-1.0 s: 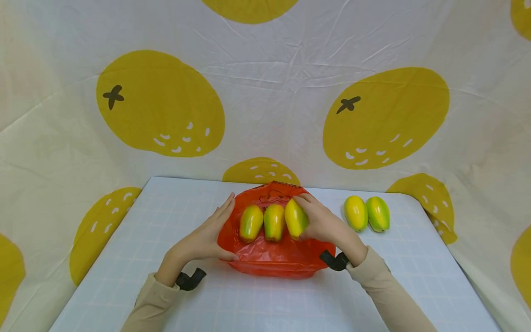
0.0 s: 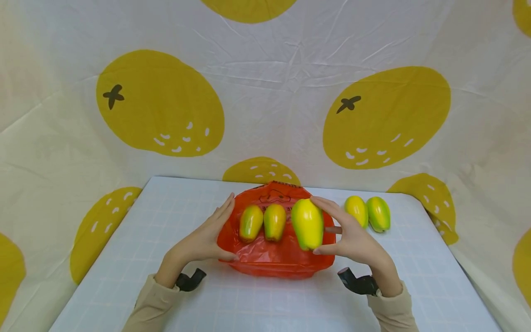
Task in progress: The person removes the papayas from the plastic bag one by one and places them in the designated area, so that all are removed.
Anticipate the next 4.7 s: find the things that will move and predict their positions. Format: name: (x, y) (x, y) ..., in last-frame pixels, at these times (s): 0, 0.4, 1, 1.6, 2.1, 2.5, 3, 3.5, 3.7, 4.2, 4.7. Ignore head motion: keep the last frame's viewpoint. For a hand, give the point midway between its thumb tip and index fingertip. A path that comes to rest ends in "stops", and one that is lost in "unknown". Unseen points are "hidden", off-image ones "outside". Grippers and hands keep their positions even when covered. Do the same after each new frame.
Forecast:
yellow-green papaya: (307, 224) (318, 223) (338, 219) (364, 222) (378, 221) (393, 219) (405, 211) (411, 206) (408, 207) (404, 213) (399, 213)
right hand: (311, 226) (327, 227) (347, 224) (372, 227) (387, 225) (402, 221) (414, 214) (417, 207) (414, 207) (407, 213) (400, 214)

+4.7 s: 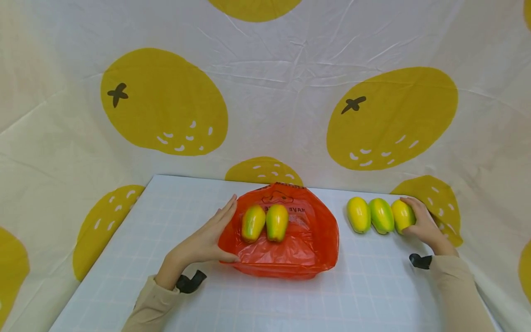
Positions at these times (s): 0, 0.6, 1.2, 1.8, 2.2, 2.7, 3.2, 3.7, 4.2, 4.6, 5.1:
right hand: (404, 216) (401, 217) (404, 217) (407, 212) (410, 210) (407, 206) (398, 203) (378, 204) (354, 203) (330, 201) (307, 196)

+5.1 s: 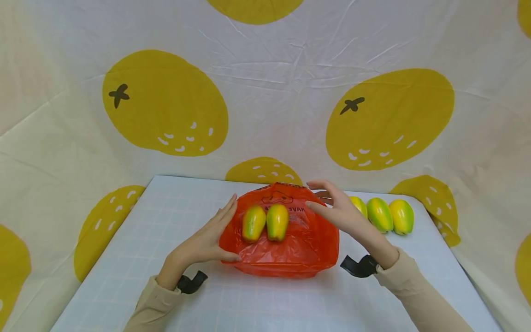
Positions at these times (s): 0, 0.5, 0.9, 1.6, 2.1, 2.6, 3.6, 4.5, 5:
yellow-green papaya: (277, 222) (277, 222) (277, 222) (276, 222) (275, 224) (274, 227) (279, 222) (287, 217) (293, 217)
right hand: (307, 195) (290, 192) (276, 202) (272, 218) (271, 224) (271, 226) (275, 220) (285, 218) (292, 219)

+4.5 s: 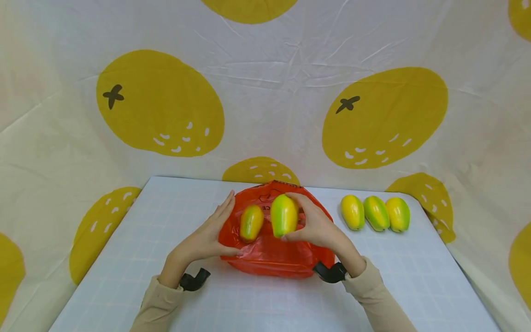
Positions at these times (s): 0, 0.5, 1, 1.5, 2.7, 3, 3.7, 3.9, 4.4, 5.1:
yellow-green papaya: (284, 217) (289, 217) (302, 216) (318, 218) (364, 223) (369, 226) (368, 241) (367, 245) (364, 248) (360, 247)
right hand: (282, 217) (289, 219) (305, 218) (325, 220) (373, 228) (379, 231) (376, 244) (374, 247) stops

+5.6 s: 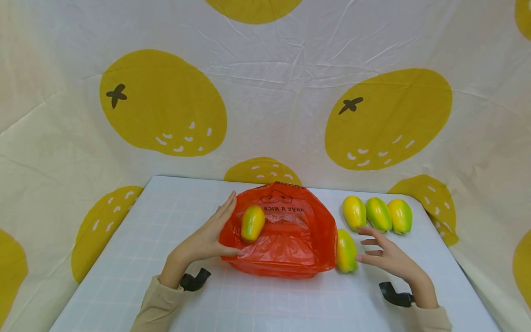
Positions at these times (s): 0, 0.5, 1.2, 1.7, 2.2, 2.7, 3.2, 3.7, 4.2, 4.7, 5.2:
yellow-green papaya: (345, 251) (341, 253) (348, 250) (359, 249) (366, 248) stops
right hand: (358, 244) (338, 247) (347, 245) (361, 244) (368, 245) (372, 247) (371, 245) (371, 245) (372, 241) (372, 228) (365, 218)

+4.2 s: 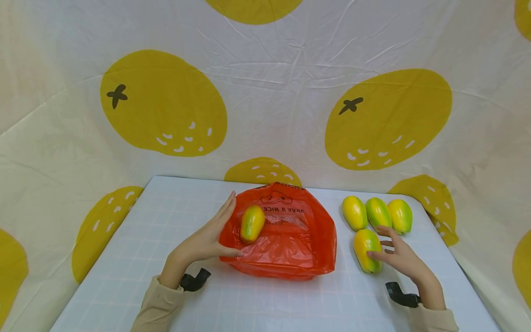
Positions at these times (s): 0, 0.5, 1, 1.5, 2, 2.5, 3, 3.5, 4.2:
right hand: (372, 241) (372, 228) (365, 218) (351, 207) (330, 197) (310, 188) (283, 187) (260, 201) (248, 217)

